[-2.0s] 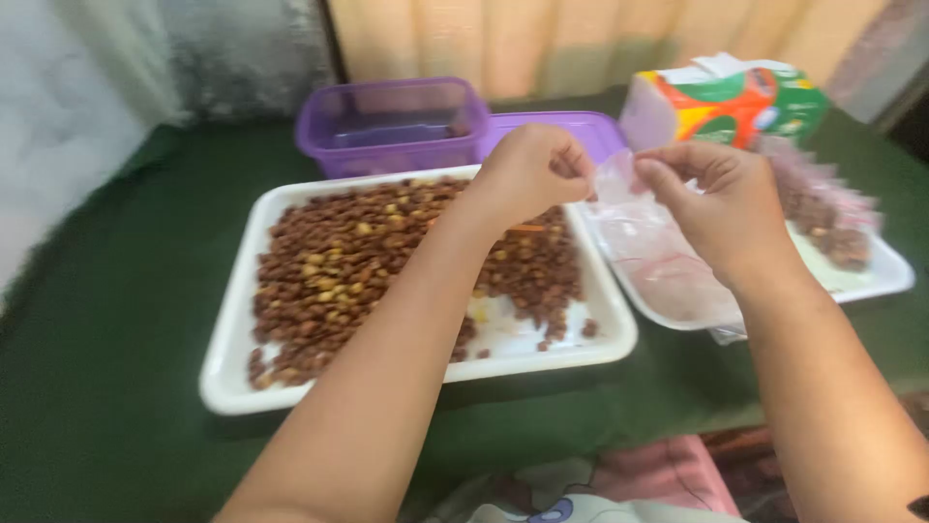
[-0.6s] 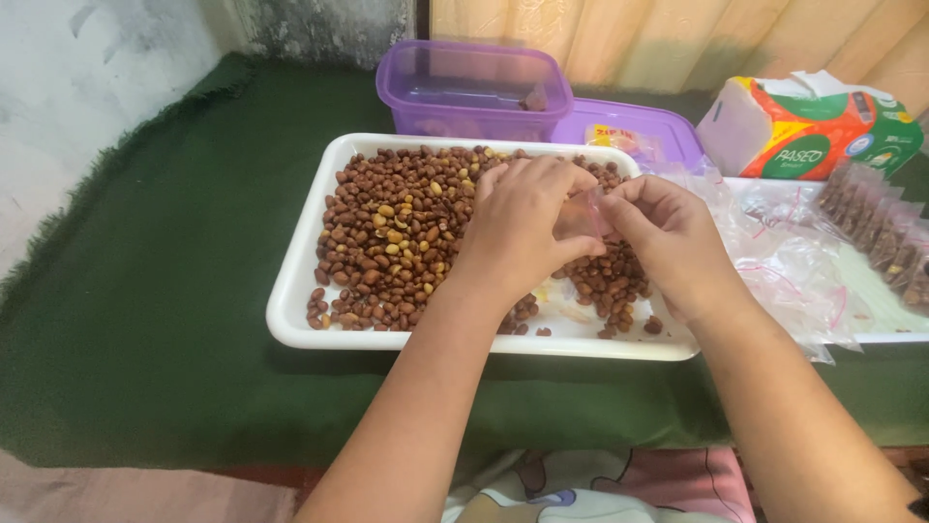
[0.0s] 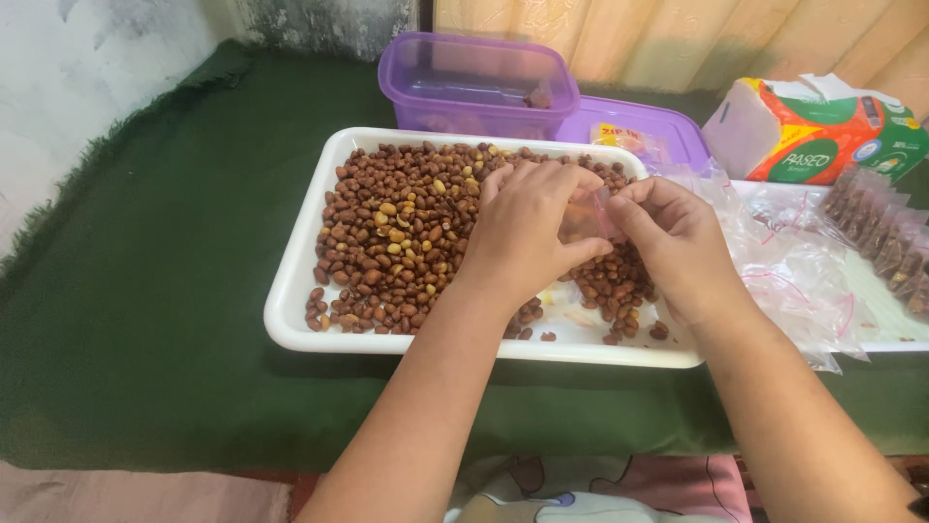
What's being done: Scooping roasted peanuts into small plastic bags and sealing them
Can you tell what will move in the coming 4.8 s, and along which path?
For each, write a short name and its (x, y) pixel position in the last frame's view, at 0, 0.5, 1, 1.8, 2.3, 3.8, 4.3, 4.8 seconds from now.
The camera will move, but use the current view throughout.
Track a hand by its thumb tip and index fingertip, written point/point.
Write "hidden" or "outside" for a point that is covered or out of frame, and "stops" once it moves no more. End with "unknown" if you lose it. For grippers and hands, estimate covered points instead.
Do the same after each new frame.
small clear zip bag: (589, 218) (588, 217) (588, 221) (588, 222) (589, 222) (503, 186) stops
small orange plastic spoon: hidden hidden hidden hidden hidden (552, 195) (601, 174) (562, 200)
left hand: (606, 245)/(598, 189) (599, 244)/(594, 188) (599, 250)/(591, 195) (597, 250)/(591, 194) (601, 252)/(591, 196) (531, 202)/(509, 163) (521, 189)/(506, 156) (521, 193)/(504, 159)
right hand: (606, 204)/(604, 210) (606, 202)/(605, 210) (611, 205)/(611, 213) (609, 208)/(609, 214) (611, 208)/(611, 214) (583, 205)/(594, 199) (629, 194)/(626, 187) (584, 203)/(580, 202)

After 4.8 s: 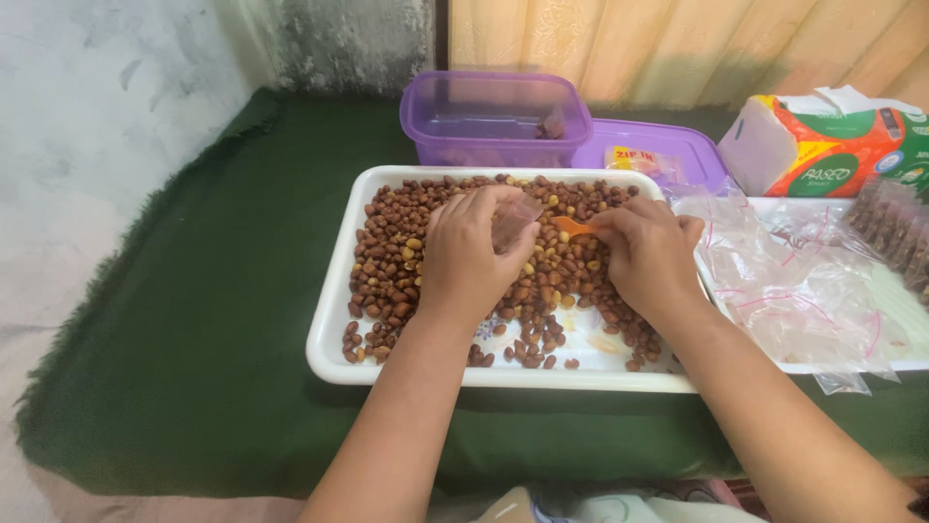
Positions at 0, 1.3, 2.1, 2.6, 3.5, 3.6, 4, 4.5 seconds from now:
small orange plastic spoon: (578, 227) (585, 217) (590, 217) (583, 202) (584, 226) (574, 228) (583, 211) (585, 190)
right hand: (599, 230)/(596, 229) (615, 223)/(609, 222) (620, 228)/(614, 223) (616, 213)/(612, 208) (618, 228)/(604, 227) (609, 229)/(591, 232) (614, 219)/(612, 214) (632, 203)/(608, 193)

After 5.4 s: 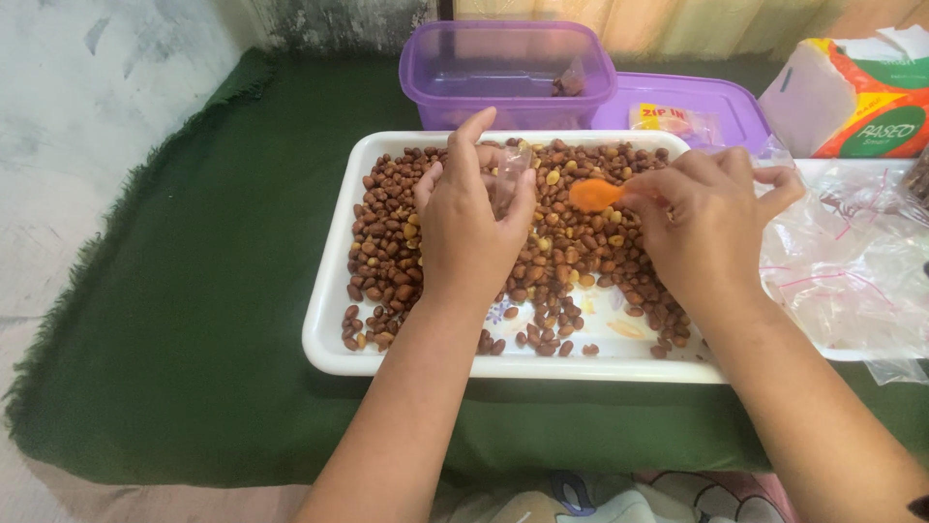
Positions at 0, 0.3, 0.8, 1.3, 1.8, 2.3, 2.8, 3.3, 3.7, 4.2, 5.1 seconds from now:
small clear zip bag: (507, 174) (509, 174) (508, 176) (511, 180) (519, 187) (527, 185) (501, 168) (502, 171) (503, 170) (508, 172) (513, 185)
small orange plastic spoon: (601, 195) (591, 191) (583, 209) (569, 219) (593, 188) (607, 153) (604, 198) (582, 214) (582, 219) (560, 237) (586, 188)
left hand: (529, 176)/(494, 121) (527, 177)/(495, 121) (528, 178)/(498, 121) (530, 183)/(500, 120) (534, 189)/(503, 126) (553, 187)/(515, 117) (518, 162)/(471, 103) (521, 165)/(474, 104) (521, 170)/(479, 107) (526, 173)/(486, 111) (534, 191)/(503, 128)
right hand: (637, 191)/(630, 192) (617, 190)/(619, 191) (622, 202)/(604, 207) (598, 214)/(600, 211) (619, 187)/(619, 187) (651, 158)/(644, 167) (618, 186)/(639, 189) (600, 204)/(616, 202) (599, 209)/(618, 213) (572, 228)/(594, 234) (610, 192)/(621, 194)

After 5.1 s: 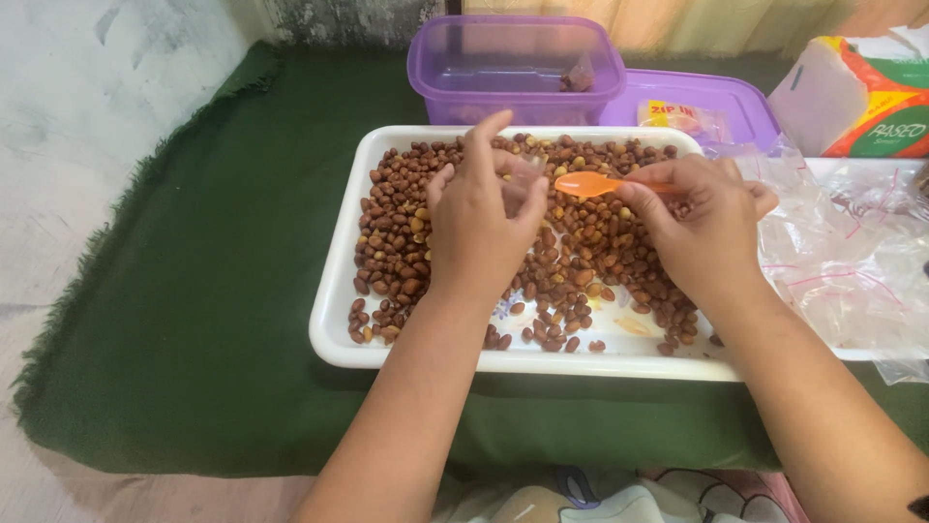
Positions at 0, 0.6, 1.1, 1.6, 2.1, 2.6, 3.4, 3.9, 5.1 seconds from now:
small clear zip bag: (521, 180) (513, 173) (515, 172) (514, 173) (540, 195) (550, 195) (531, 173) (513, 159) (520, 161)
small orange plastic spoon: (594, 185) (584, 210) (564, 229) (568, 225) (605, 175) (601, 169) (621, 161) (569, 214) (574, 211)
left hand: (542, 186)/(512, 122) (533, 175)/(496, 115) (530, 176)/(494, 112) (529, 176)/(494, 114) (558, 210)/(538, 144) (569, 205)/(554, 143) (556, 185)/(530, 117) (526, 162)/(511, 108) (535, 163)/(509, 105)
right hand: (617, 188)/(629, 190) (616, 203)/(615, 205) (587, 224)/(595, 219) (591, 219)/(597, 213) (632, 182)/(638, 179) (632, 172)/(637, 176) (658, 167)/(659, 179) (594, 211)/(594, 214) (603, 209)/(603, 207)

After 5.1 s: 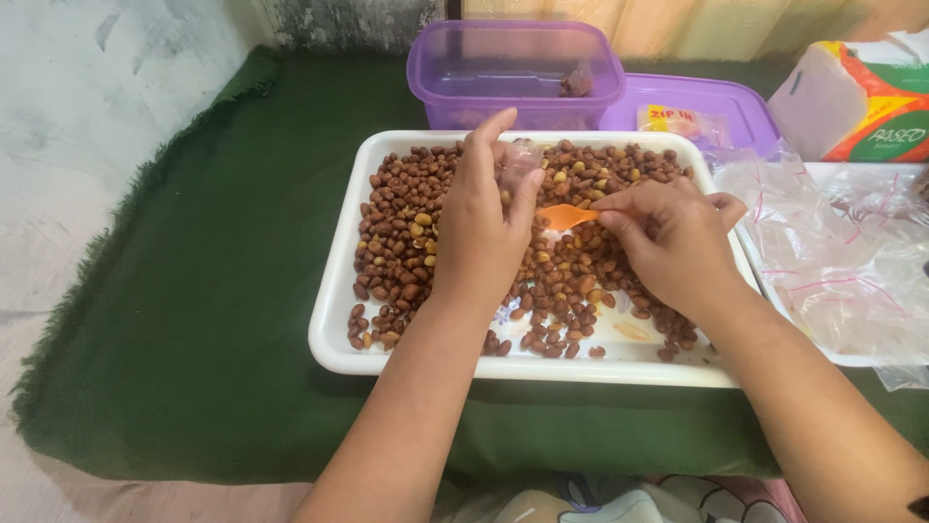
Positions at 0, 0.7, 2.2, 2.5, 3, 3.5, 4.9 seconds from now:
small clear zip bag: (518, 167) (545, 195) (530, 181) (529, 183) (531, 184) (531, 183) (534, 190)
small orange plastic spoon: (572, 216) (587, 175) (585, 211) (612, 197) (604, 202) (595, 204) (592, 193)
left hand: (532, 169)/(507, 112) (564, 209)/(542, 141) (550, 191)/(523, 126) (550, 191)/(522, 126) (552, 194)/(524, 127) (553, 192)/(524, 127) (554, 202)/(529, 130)
right hand: (601, 214)/(601, 212) (635, 172)/(615, 177) (652, 206)/(614, 211) (647, 189)/(639, 196) (633, 200)/(627, 201) (630, 202)/(626, 207) (640, 199)/(613, 200)

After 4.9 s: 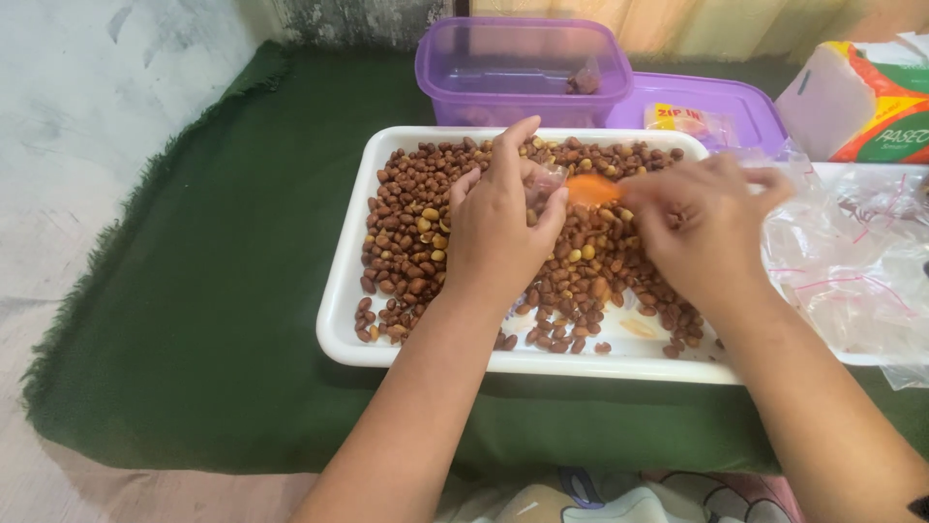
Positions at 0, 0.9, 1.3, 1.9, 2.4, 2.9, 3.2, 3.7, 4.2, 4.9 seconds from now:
small orange plastic spoon: (598, 190) (616, 198) (609, 194) (600, 195) (591, 204) (601, 188) (596, 182) (598, 180) (603, 205) (596, 197)
left hand: (561, 198)/(538, 126) (557, 197)/(535, 129) (558, 195)/(535, 128) (557, 196)/(534, 128) (557, 194)/(534, 126) (562, 200)/(537, 129) (561, 210)/(549, 143) (556, 206)/(544, 140) (547, 177)/(530, 118) (552, 184)/(535, 126)
right hand: (646, 196)/(619, 197) (654, 201)/(641, 203) (645, 197)/(640, 197) (641, 200)/(633, 197) (625, 205)/(612, 207) (636, 191)/(624, 192) (635, 181)/(623, 186) (644, 177)/(625, 181) (632, 194)/(641, 202) (633, 195)/(624, 205)

